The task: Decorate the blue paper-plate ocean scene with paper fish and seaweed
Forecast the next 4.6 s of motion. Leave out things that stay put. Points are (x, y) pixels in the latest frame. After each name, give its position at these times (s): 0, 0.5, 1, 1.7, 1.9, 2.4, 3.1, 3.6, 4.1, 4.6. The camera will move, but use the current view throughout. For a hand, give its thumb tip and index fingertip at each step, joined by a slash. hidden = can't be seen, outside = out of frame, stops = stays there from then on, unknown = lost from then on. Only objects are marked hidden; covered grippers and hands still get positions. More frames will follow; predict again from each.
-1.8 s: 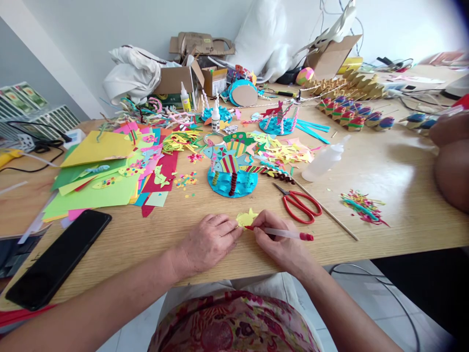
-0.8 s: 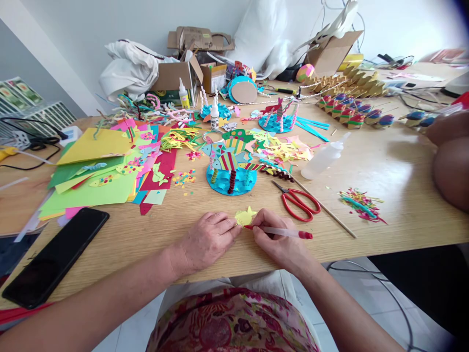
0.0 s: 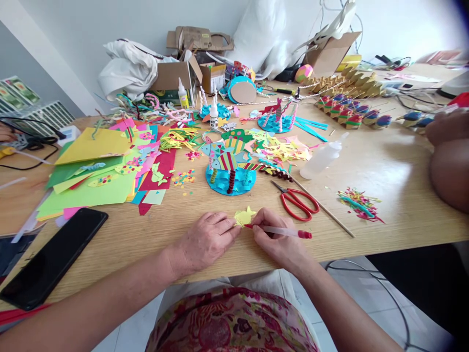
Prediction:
left hand: (234, 239)/(242, 230) (235, 239)/(241, 230) (237, 242)/(241, 234) (239, 247)/(245, 231) (238, 247)/(245, 232) (238, 246)/(246, 232) (238, 248)/(247, 231) (239, 249)/(247, 230) (239, 248)/(247, 230) (242, 251)/(248, 229)

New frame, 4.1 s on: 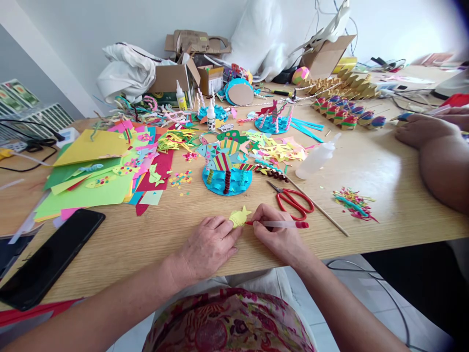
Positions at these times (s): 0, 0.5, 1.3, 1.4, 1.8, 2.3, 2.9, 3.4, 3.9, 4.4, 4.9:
right hand: (257, 223)/(257, 227) (257, 222)/(257, 226) (256, 222)/(257, 226) (257, 222)/(257, 226) (255, 220)/(255, 224) (259, 218)/(258, 222) (257, 215)/(249, 210) (259, 222)/(253, 223) (255, 225)/(252, 228) stops

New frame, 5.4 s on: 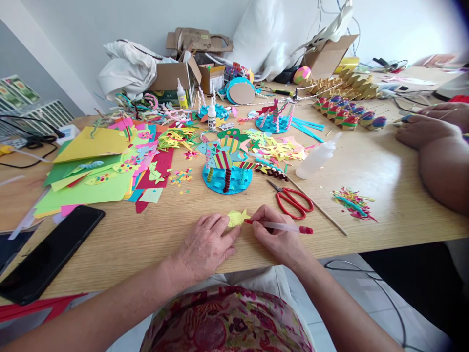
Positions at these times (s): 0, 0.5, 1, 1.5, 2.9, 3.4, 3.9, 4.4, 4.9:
translucent pen with red ends: (278, 226) (276, 226) (277, 227) (286, 224) (271, 235) (271, 236) (277, 232) (270, 232) (269, 233)
right hand: (256, 223)/(254, 226) (255, 224)/(252, 227) (255, 224)/(254, 227) (257, 220)/(257, 222) (248, 228)/(245, 231) (250, 228)/(246, 231) (253, 225)/(249, 228) (249, 226)/(249, 231) (249, 226)/(248, 231)

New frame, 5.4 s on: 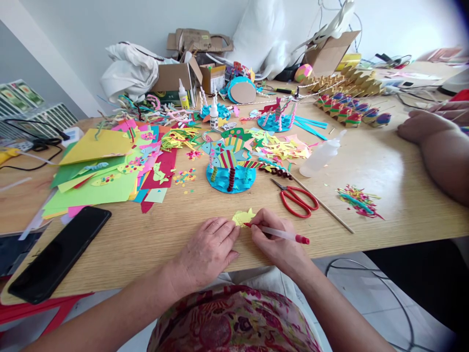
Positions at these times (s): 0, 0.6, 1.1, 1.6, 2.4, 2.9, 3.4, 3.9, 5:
translucent pen with red ends: (276, 233) (275, 229) (274, 228) (275, 229) (272, 228) (274, 229) (272, 222) stops
right hand: (255, 226)/(257, 231) (252, 222)/(254, 227) (251, 222)/(251, 226) (254, 225)/(255, 229) (249, 221)/(249, 225) (252, 223)/(252, 227) (250, 218)/(251, 222) stops

